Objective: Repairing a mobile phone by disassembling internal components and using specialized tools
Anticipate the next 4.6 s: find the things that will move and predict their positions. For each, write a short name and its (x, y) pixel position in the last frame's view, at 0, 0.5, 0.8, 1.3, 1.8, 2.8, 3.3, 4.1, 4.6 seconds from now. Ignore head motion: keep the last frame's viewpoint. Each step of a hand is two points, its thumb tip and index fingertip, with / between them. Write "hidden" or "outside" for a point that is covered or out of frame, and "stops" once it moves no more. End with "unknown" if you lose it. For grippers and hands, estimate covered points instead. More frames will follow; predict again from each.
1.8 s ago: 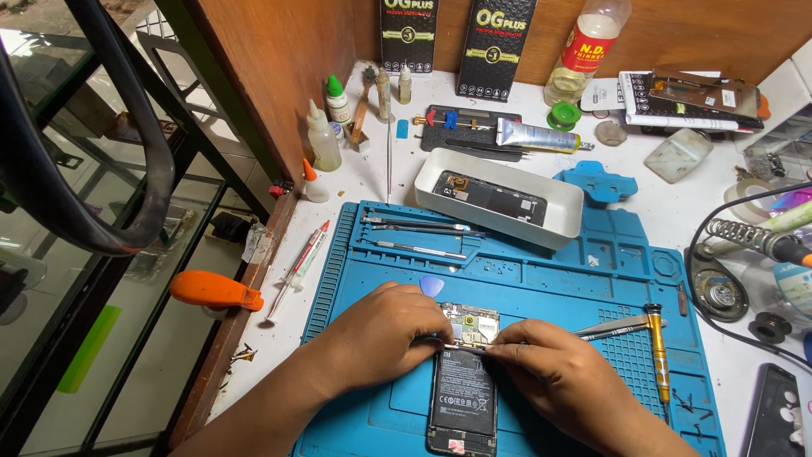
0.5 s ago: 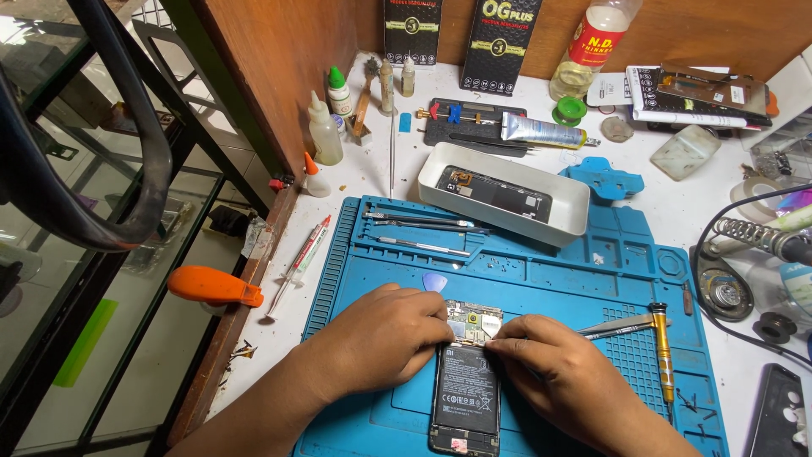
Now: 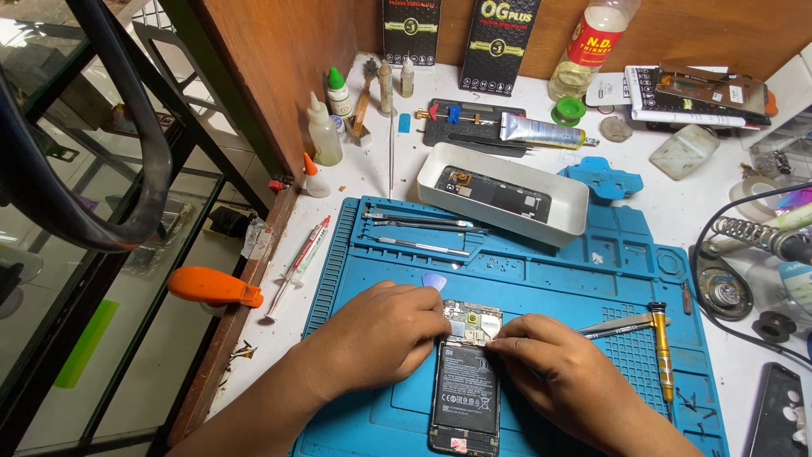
small silver metal bracket: (469, 341) (479, 340) (488, 345) (491, 338) (476, 345) stops
left hand: (433, 341)/(441, 338) (459, 344)/(464, 335) (476, 359)/(475, 357) (487, 346)/(494, 329) (455, 348)/(460, 337) (453, 360)/(451, 350) (450, 362)/(452, 352) (449, 360)/(452, 350) (433, 328)/(428, 331)
right hand: (501, 365)/(483, 344) (512, 352)/(501, 339) (515, 356)/(514, 307) (506, 355)/(499, 335) (507, 360)/(494, 344) (515, 364)/(495, 345) (509, 367)/(491, 347) stops

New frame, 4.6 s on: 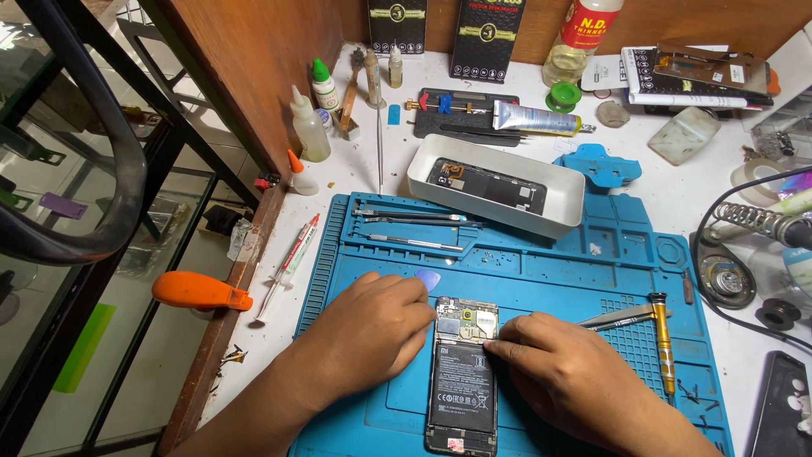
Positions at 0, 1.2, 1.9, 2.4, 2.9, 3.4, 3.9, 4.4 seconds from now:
gold precision screwdriver: (665, 348) (665, 348) (665, 348) (665, 348) (661, 338) (666, 259) (600, 261) (596, 257)
left hand: (424, 328)/(419, 331) (438, 357)/(444, 344) (441, 357)/(445, 343) (444, 360)/(441, 352) (441, 356)/(442, 348) stops
right hand: (504, 366)/(486, 341) (530, 352)/(505, 336) (510, 363)/(487, 342) (666, 356)/(681, 330) (653, 352)/(656, 314) (648, 269)/(656, 252) (583, 269)/(587, 255) (583, 264)/(585, 253)

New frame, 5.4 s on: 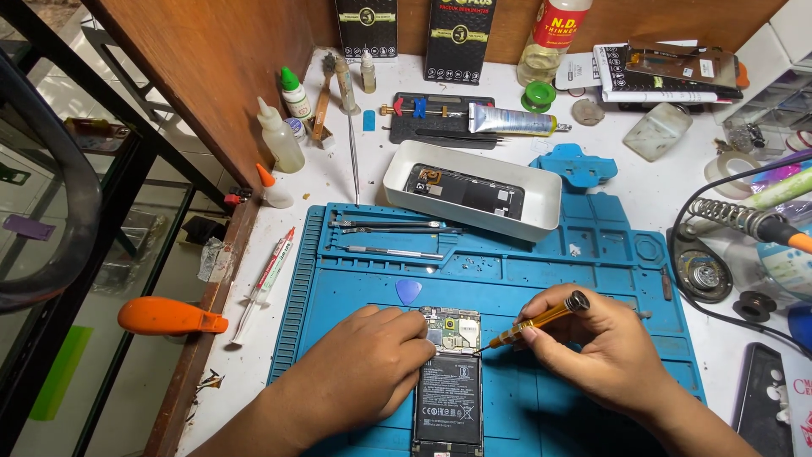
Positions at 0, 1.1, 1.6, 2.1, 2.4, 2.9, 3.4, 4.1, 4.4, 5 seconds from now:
gold precision screwdriver: (530, 325) (531, 324) (532, 322) (532, 324) (532, 323) (532, 323) (521, 344) (506, 342) (501, 345) (507, 350)
right hand: (527, 337)/(526, 321) (527, 336)/(525, 320) (527, 335)/(526, 319) (527, 335)/(526, 321) (528, 333)/(527, 318) (528, 333)/(526, 318) (515, 363)/(518, 299) (508, 364)/(500, 306) (498, 365)/(492, 310) (496, 359)/(503, 327)

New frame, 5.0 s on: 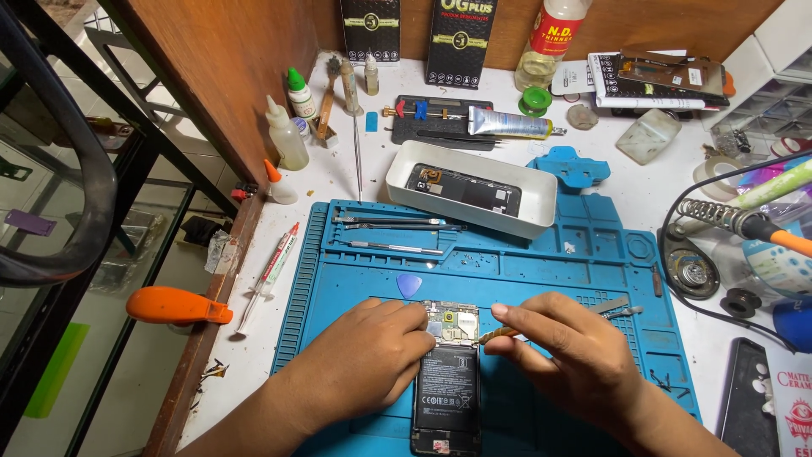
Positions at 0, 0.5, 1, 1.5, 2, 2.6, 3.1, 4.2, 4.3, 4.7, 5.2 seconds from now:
gold precision screwdriver: (505, 333) (502, 335) (506, 332) (506, 333) (504, 330) (510, 332) (508, 336) (610, 252) (612, 254) (621, 250) (587, 262)
right hand: (494, 345)/(501, 312) (494, 358)/(494, 305) (497, 352)/(492, 322) (493, 353)/(498, 319) (499, 360)/(495, 294) (496, 353)/(492, 302) (503, 363)/(490, 306) (592, 259)/(608, 236) (591, 259)/(605, 241) (599, 257)/(618, 240) (574, 268)/(587, 251)

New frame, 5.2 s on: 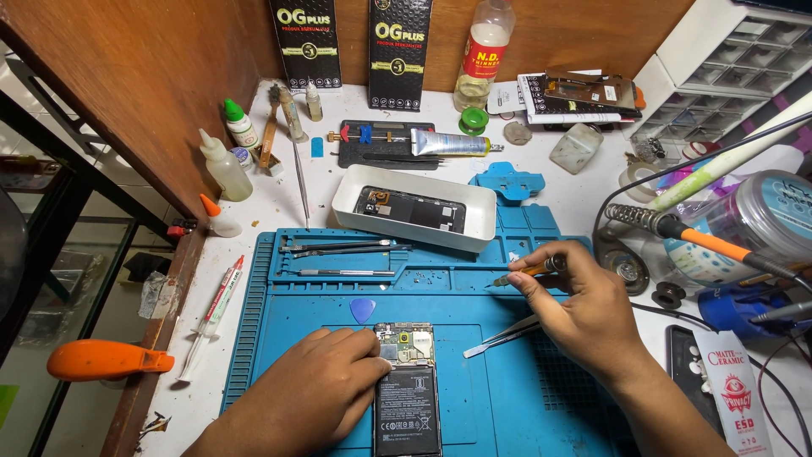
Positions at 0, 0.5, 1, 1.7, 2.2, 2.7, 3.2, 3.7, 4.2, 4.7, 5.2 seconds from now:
gold precision screwdriver: (527, 273) (517, 275) (501, 310) (464, 360) (463, 362) (463, 363) (464, 364) (464, 364) (449, 358) (438, 349) (436, 349)
right hand: (515, 279)/(526, 262) (504, 284)/(515, 267) (494, 326)/(512, 310) (463, 376)/(464, 363) (461, 378)/(464, 364) (460, 378)/(467, 365) (466, 382)/(467, 368) (463, 380)/(467, 368) (449, 375)/(445, 344) (429, 367)/(416, 309) (425, 365)/(403, 343)

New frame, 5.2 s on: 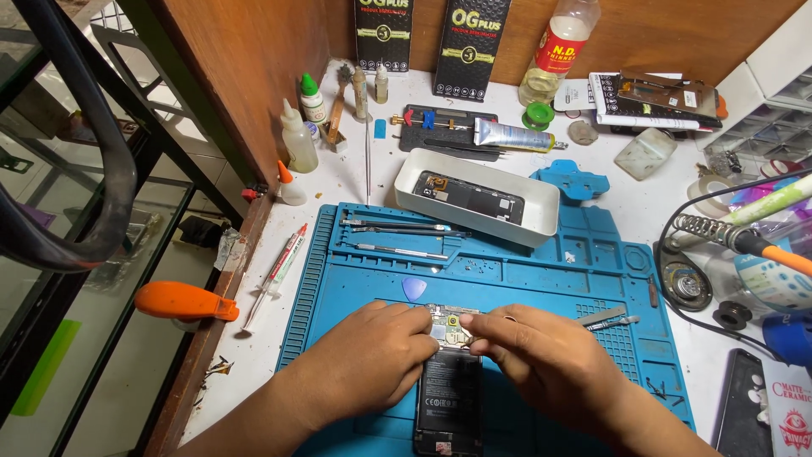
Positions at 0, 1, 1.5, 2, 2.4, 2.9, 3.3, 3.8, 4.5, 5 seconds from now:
gold precision screwdriver: (494, 330) (493, 331) (485, 337) (495, 335) (623, 252) (597, 258) (584, 264) (578, 261) (578, 253) (572, 257)
left hand: (425, 363)/(421, 360) (424, 364)/(426, 356) (427, 364)/(423, 360) (422, 366)/(429, 356) stops
right hand: (481, 344)/(464, 319) (478, 347)/(484, 289) (482, 357)/(470, 301) (479, 352)/(474, 294) (604, 260)/(638, 211) (579, 263)/(596, 249) (568, 268)/(587, 254) (560, 267)/(579, 252) (571, 247)/(589, 240) (575, 255)/(596, 242)

